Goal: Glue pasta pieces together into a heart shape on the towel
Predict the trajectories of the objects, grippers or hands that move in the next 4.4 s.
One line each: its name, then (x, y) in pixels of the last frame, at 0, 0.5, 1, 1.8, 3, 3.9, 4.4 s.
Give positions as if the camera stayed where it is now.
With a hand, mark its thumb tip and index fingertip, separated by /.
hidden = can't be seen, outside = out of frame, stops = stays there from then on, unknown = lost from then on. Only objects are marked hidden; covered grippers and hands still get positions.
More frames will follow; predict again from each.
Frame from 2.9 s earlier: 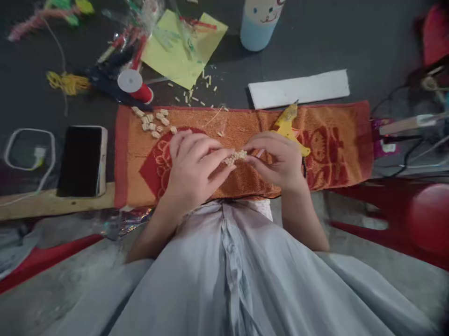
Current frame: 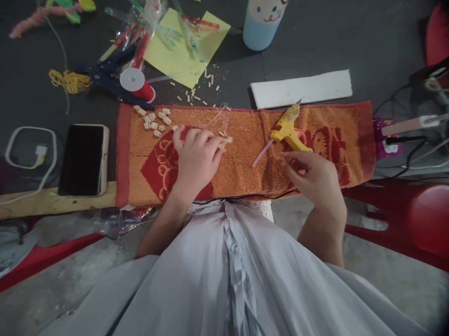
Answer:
right hand: (285, 165)/(280, 160) (261, 161)/(262, 157) (238, 150)/(237, 157) (294, 161)/(294, 165) (229, 147)/(222, 147) stops

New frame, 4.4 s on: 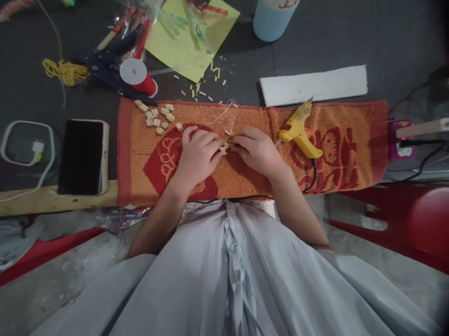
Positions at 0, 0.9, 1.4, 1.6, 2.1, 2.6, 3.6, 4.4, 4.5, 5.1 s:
left hand: (223, 151)/(227, 147) (202, 163)/(198, 148) (201, 162)/(198, 149) (202, 162)/(199, 149) (202, 162)/(199, 149) (202, 160)/(200, 150) (203, 158)/(202, 149) (205, 166)/(206, 151) (215, 173)/(219, 160) (221, 170)/(223, 150)
right hand: (235, 146)/(227, 147) (242, 151)/(237, 146) (237, 150)/(231, 144) (235, 150)/(229, 142) (236, 150)/(227, 142) (234, 149)/(227, 144) (237, 146)/(230, 142) (246, 153)/(238, 146) (244, 158)/(238, 149) (237, 169)/(230, 151)

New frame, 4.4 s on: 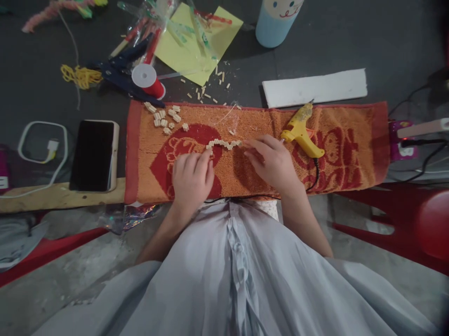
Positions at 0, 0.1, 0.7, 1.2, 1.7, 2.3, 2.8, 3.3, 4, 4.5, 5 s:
curved chain of glued pasta: (222, 143) (222, 143) (223, 143) (223, 142) (222, 142) (222, 142) (222, 142) (222, 142) (222, 142) (221, 144) (206, 147)
left hand: (209, 164)/(210, 150) (219, 171)/(223, 158) (225, 169)/(226, 150) (225, 167)/(226, 148) (226, 166)/(225, 147) (226, 167)/(223, 147) (225, 166)/(224, 147) (224, 165)/(217, 145) (223, 164)/(216, 144) (212, 165)/(210, 147) (163, 145)/(167, 137)
right hand: (249, 152)/(242, 145) (247, 156)/(241, 148) (240, 167)/(233, 150) (237, 166)/(233, 148) (239, 165)/(234, 147) (238, 165)/(235, 147) (241, 164)/(238, 146) (241, 162)/(240, 145) (244, 160)/(244, 145) (242, 159)/(240, 145) (230, 155)/(224, 148)

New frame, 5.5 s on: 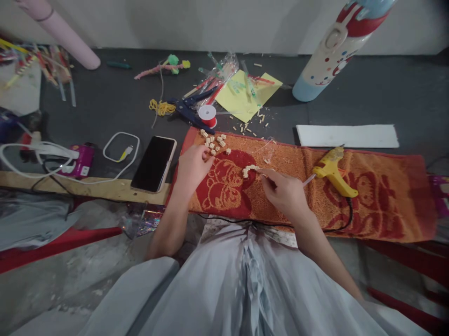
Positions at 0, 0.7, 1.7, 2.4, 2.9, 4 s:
small pasta cluster piece: hidden (213, 151) (222, 158) (210, 141) (252, 166) (278, 171)
left hand: (212, 158)/(209, 153) (217, 155)/(215, 148) (222, 160)/(221, 156) (210, 146)/(209, 143) (259, 166)/(249, 177) (245, 173)/(244, 171)
right hand: (264, 177)/(257, 172) (263, 179)/(256, 174) (257, 170)/(250, 165) (255, 172)/(249, 168) (258, 175)/(250, 169) (281, 174)/(278, 174)

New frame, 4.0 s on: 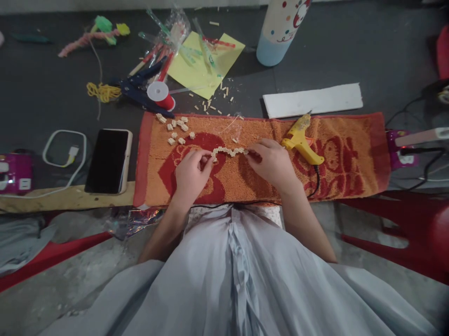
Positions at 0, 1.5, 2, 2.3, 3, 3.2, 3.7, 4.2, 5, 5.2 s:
curved chain of glued pasta: (227, 150) (227, 150) (227, 149) (227, 150) (227, 150) (227, 150) (227, 150) (228, 150) (237, 148) (236, 148)
left hand: (211, 159)/(211, 157) (210, 159)/(211, 156) (210, 160)/(211, 157) (210, 160)/(211, 157) (211, 160)/(211, 157) (211, 160)/(211, 157) (211, 160)/(211, 156) (219, 158)/(221, 149) (231, 156)/(240, 150) (231, 154)/(238, 141)

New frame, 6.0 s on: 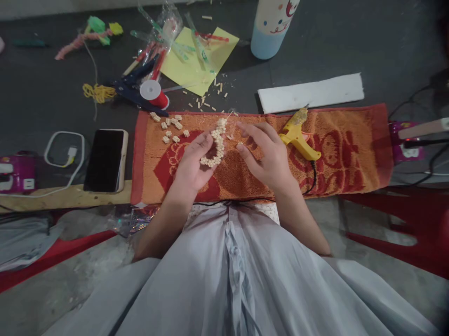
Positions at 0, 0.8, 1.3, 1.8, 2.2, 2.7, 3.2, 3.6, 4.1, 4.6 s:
curved chain of glued pasta: (219, 146) (227, 156) (227, 157) (230, 160) (230, 161) (229, 161) (222, 140) (223, 151) (215, 152) (214, 152)
left hand: (213, 131)/(222, 134) (224, 146)/(226, 148) (224, 145)/(225, 146) (229, 149)/(227, 145) (229, 149)/(227, 145) (227, 148)/(229, 146) (225, 147)/(227, 133) (219, 158)/(229, 144) (210, 156)/(214, 143) (201, 164)/(204, 154)
right hand: (240, 146)/(233, 125) (238, 172)/(228, 154) (238, 176)/(228, 158) (244, 164)/(236, 142) (244, 165)/(237, 144) (242, 165)/(234, 143) (247, 156)/(240, 143) (245, 153)/(242, 143) (243, 151)/(239, 142) (236, 155)/(234, 143)

